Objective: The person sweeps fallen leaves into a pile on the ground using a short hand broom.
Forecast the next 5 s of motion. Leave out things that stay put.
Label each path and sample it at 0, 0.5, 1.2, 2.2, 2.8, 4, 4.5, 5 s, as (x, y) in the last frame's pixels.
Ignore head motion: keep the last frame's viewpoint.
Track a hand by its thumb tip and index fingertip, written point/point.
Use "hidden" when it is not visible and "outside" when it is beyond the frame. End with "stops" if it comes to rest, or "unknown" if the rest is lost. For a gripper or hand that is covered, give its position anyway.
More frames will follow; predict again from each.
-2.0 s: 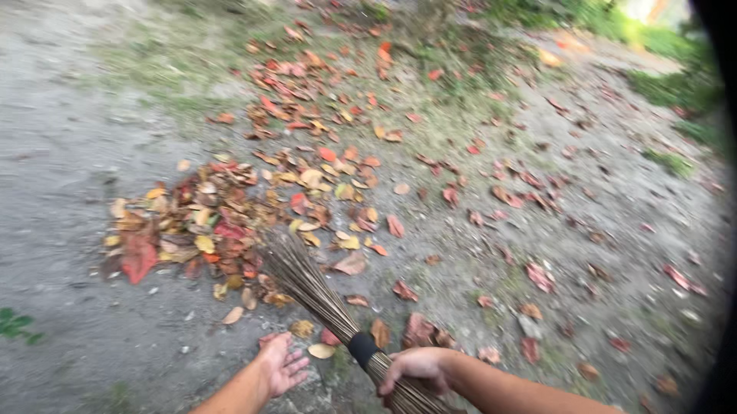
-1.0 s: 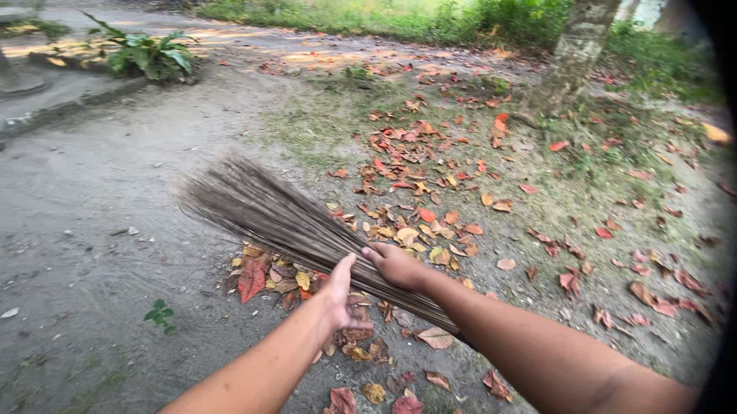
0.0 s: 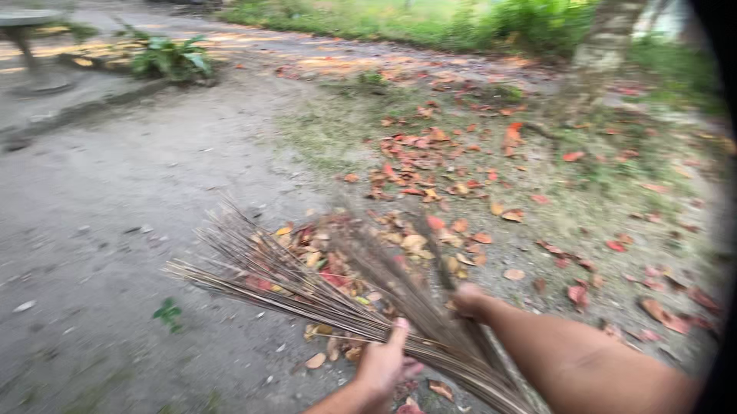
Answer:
short stick broom with black band: (397, 320) (381, 287) (386, 290) (438, 336) (383, 303) (264, 353) (368, 364) (318, 317)
left hand: (400, 319)/(412, 335) (383, 307)/(382, 306) (392, 307)/(401, 310) (445, 341)/(449, 357) (373, 291)/(382, 298) (271, 339)/(276, 350) (277, 364)/(279, 376) (270, 347)/(281, 358)
right hand: (431, 292)/(444, 297) (397, 290)/(390, 293) (410, 314)/(430, 306) (479, 314)/(483, 316) outside/(448, 408) (280, 394)/(273, 409) (396, 373)/(390, 382) (319, 330)/(309, 341)

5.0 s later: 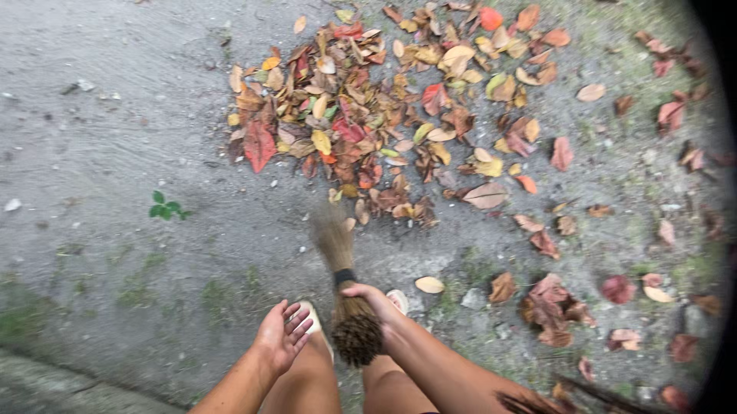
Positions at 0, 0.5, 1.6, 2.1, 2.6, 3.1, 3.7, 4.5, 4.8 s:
short stick broom with black band: (341, 267) (499, 217) (285, 175) (266, 167) (209, 117) (314, 115) (138, 61) (224, 89) (288, 89)
pile of fallen leaves: (334, 115) (334, 115) (334, 115) (334, 115) (209, 29) (264, 35) outside outside outside
left hand: (287, 300)/(304, 302) (284, 257)/(301, 261) (202, 232)/(220, 240) (163, 235)/(185, 239) (172, 215)/(194, 217) (167, 189)/(185, 196) (159, 157)/(176, 162) (151, 120)/(166, 130) (148, 108)/(164, 118)
right hand: (347, 290)/(335, 303) (459, 223)/(454, 230) (279, 188)/(269, 200) (286, 158)/(282, 168) (193, 118)/(180, 131) (343, 108)/(332, 113) (140, 69)/(128, 80) (214, 102)/(209, 111) (277, 94)/(272, 99)

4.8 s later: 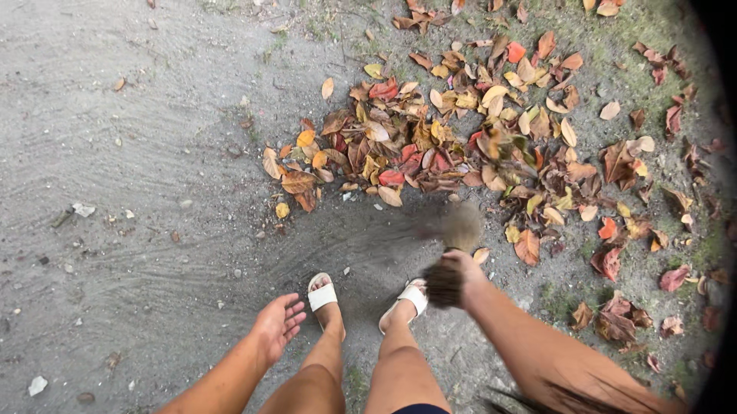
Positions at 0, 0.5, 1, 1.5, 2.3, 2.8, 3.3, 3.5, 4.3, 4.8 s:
short stick broom with black band: (456, 247) (265, 249) (441, 181) (501, 187) (288, 147) (349, 108) (273, 128) (266, 139) (277, 121) (460, 72)
pile of fallen leaves: (449, 144) (434, 132) (473, 119) (529, 106) (492, 71) (484, 31) (458, 6) (458, 6) (458, 6) (535, 10)
left hand: (290, 298)/(299, 297) (247, 300)/(260, 300) (282, 291)/(288, 292) (302, 253)/(306, 257) (249, 185)/(270, 193) (255, 164)/(272, 174) (185, 182)/(207, 190) (202, 189)/(221, 200) (247, 153)/(263, 164) (281, 113)/(297, 125)
right hand: (441, 252)/(439, 261) (275, 255)/(271, 267) (398, 194)/(395, 196) (504, 188)/(496, 197) (301, 152)/(297, 164) (318, 127)/(311, 136) (231, 143)/(233, 152) (252, 154)/(248, 168) (279, 137)/(274, 149) (426, 72)/(422, 84)

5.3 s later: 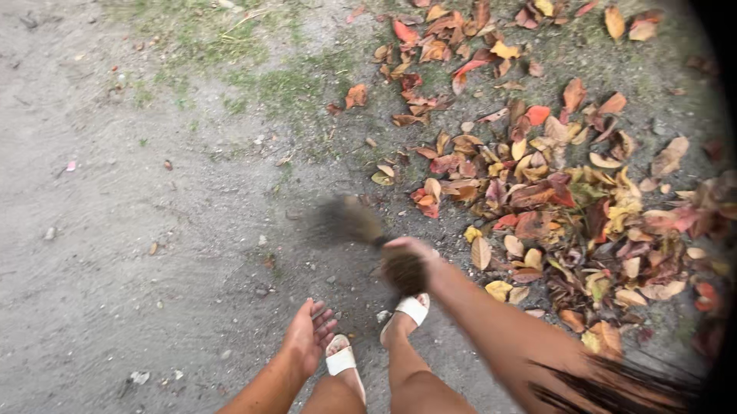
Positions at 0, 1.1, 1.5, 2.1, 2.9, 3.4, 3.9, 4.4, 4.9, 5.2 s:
short stick broom with black band: (373, 236) (533, 113) (339, 102) (447, 37) outside outside outside outside outside outside
pile of fallen leaves: (564, 219) (598, 141) (592, 205) stops
left hand: (308, 303)/(324, 305) (339, 214)/(346, 218) (310, 153)/(319, 158) (300, 142)/(310, 147) (316, 95)/(323, 97) outside/(363, 6) outside outside outside outside
right hand: (387, 245)/(384, 259) (510, 127)/(501, 135) (347, 111)/(338, 131) (415, 57)/(413, 78) outside/(447, 9) outside outside outside outside outside

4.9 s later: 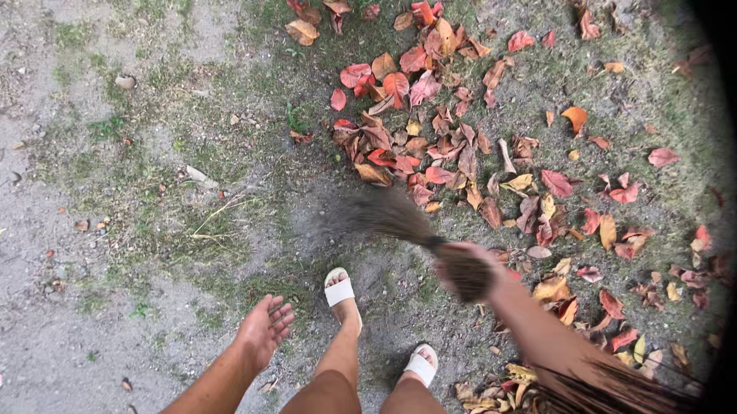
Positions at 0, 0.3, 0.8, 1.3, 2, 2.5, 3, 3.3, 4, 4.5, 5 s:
short stick broom with black band: (420, 235) (495, 234) (401, 182) (326, 142) (403, 92) (449, 60) (330, 50) (346, 6) outside outside outside
pile of fallen leaves: (564, 356) (564, 356) (564, 356) (564, 356) (564, 356) (564, 356) (564, 356) (564, 356) outside outside outside
left hand: (267, 299)/(282, 300) (292, 306)/(302, 308) (264, 272)/(273, 272) (308, 215)/(316, 220) (311, 159)/(316, 166) (278, 101)/(285, 112) (234, 85)/(243, 94) (250, 76)/(260, 87) (281, 38)/(290, 50) (267, 0)/(280, 19) outside
right hand: (448, 245)/(440, 255) (437, 233)/(433, 239) (420, 183)/(417, 190) (325, 158)/(320, 168) (401, 100)/(395, 111) (406, 75)/(401, 87) (321, 63)/(320, 77) (307, 22)/(300, 30) outside outside outside

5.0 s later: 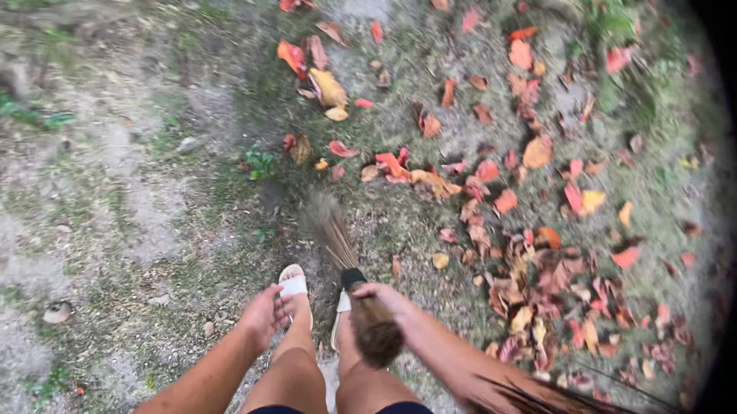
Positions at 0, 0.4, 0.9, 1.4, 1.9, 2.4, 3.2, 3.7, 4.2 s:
short stick broom with black band: (350, 270) (486, 267) (298, 190) (291, 146) (270, 107) (387, 118) outside outside outside
pile of fallen leaves: (541, 287) (529, 292) (506, 214) stops
left hand: (275, 289)/(286, 292) (250, 299)/(259, 300) (217, 267)/(228, 269) (205, 245)/(219, 245) (182, 207)/(206, 211) (243, 137)/(259, 145) outside/(203, 10) (168, 18)/(182, 31) (152, 13)/(167, 26)
right hand: (356, 292)/(352, 298) (428, 266)/(423, 273) (314, 195)/(312, 211) (279, 165)/(275, 177) (225, 115)/(217, 127) (375, 111)/(367, 116) outside/(327, 4) outside outside

